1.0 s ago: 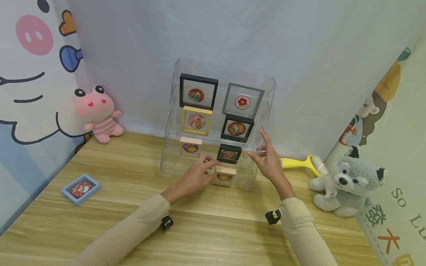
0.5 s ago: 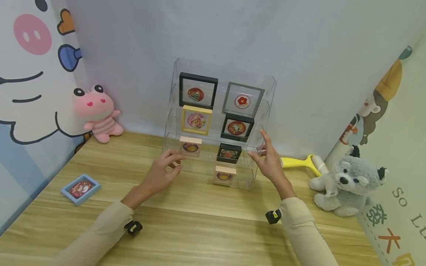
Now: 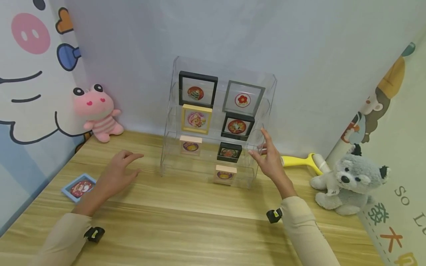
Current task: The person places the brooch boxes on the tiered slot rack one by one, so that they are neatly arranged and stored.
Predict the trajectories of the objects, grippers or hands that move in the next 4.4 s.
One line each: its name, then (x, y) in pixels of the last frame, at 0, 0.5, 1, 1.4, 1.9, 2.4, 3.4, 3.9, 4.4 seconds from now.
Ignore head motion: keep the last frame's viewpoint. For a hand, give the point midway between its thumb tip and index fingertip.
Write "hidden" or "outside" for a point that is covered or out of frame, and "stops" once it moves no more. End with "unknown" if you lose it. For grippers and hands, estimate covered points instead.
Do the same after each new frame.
light blue brooch box: (81, 188) (83, 188) (84, 187) (83, 188) (84, 187) (87, 183) (88, 179) (97, 176) (122, 173)
left hand: (144, 161) (117, 170) (98, 177) (91, 180) (91, 182) (94, 180) (92, 174) (99, 170) (123, 168)

